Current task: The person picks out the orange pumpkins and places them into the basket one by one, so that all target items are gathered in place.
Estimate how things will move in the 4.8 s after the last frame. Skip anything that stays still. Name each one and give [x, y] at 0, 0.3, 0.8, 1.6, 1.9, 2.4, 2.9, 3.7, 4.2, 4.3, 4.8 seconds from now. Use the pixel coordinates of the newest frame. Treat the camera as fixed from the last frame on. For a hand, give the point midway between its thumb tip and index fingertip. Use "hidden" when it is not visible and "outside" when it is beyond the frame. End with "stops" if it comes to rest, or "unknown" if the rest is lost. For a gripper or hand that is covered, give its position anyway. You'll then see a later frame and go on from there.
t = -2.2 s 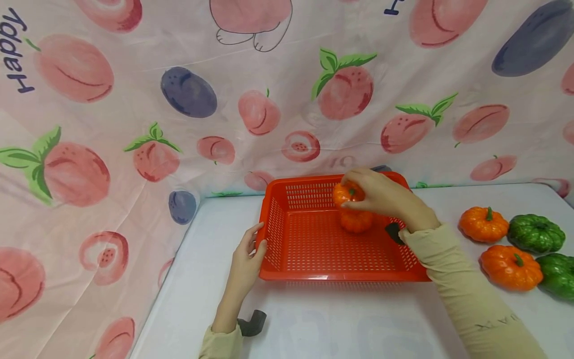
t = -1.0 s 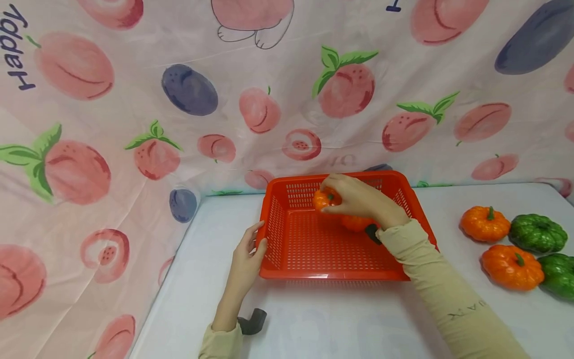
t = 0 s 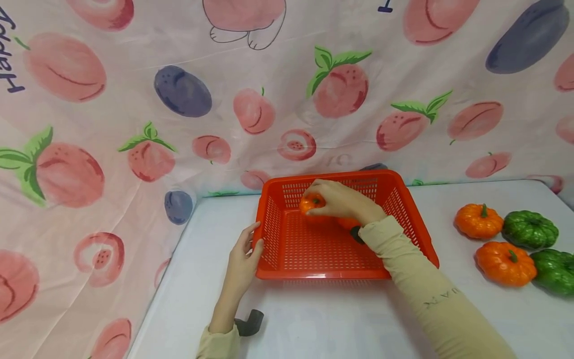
small orange pumpkin: [313, 206] [315, 210] [318, 214] [320, 217] stops
right hand: [306, 208] [307, 209] [309, 211] [309, 213] [310, 214] [310, 211] [314, 209] [327, 208] [334, 210] [336, 210] [347, 214]

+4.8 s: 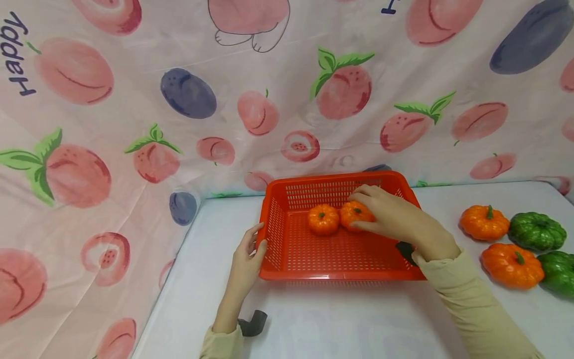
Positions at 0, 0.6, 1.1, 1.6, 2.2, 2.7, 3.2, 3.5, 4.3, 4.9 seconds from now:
right hand: [351, 215] [370, 214] [380, 217] [392, 219] [407, 223] [423, 228] [431, 231] [439, 232] [455, 240] [476, 246]

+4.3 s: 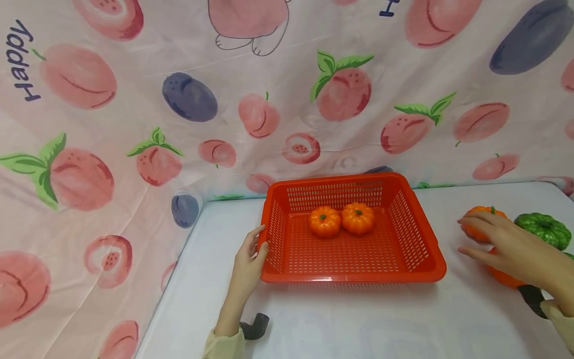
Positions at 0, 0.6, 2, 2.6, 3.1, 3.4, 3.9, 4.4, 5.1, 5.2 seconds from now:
orange pumpkin: [511, 271] [511, 271] [513, 267] [514, 268] [506, 261] [499, 255] [489, 249] [478, 242] [460, 235] [458, 234]
right hand: [458, 242] [479, 248] [495, 258] [499, 259] [490, 255] [483, 252] [474, 247] [461, 241] [443, 234] [442, 234]

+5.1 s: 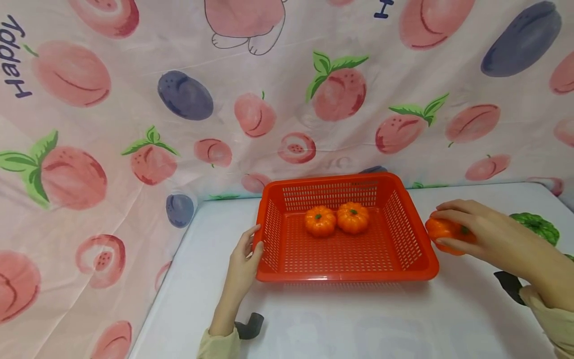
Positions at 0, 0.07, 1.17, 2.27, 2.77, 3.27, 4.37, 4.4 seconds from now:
orange pumpkin: [452, 233] [450, 232] [421, 223] [387, 227] [372, 231] [357, 233] [336, 237] [336, 237]
right hand: [436, 233] [435, 233] [407, 225] [374, 230] [360, 232] [347, 236] [323, 238] [322, 238]

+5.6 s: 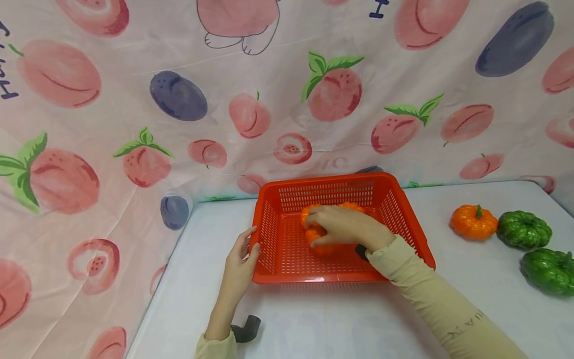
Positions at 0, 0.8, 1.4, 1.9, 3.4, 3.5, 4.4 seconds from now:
right hand: [310, 239] [307, 242] [307, 245] [306, 246] [321, 231] [321, 231] [342, 222]

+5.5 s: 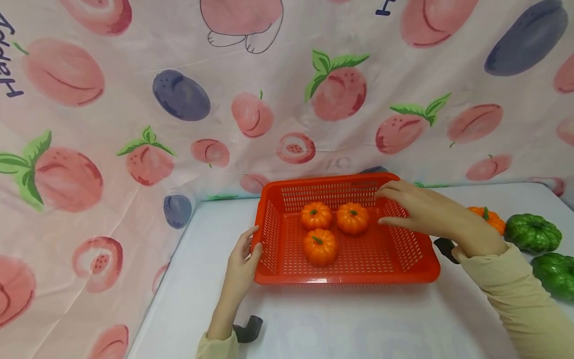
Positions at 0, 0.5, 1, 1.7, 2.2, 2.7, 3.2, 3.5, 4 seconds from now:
right hand: [378, 212] [395, 208] [410, 208] [428, 209] [437, 212] [448, 215] [454, 217] [459, 220] [465, 223]

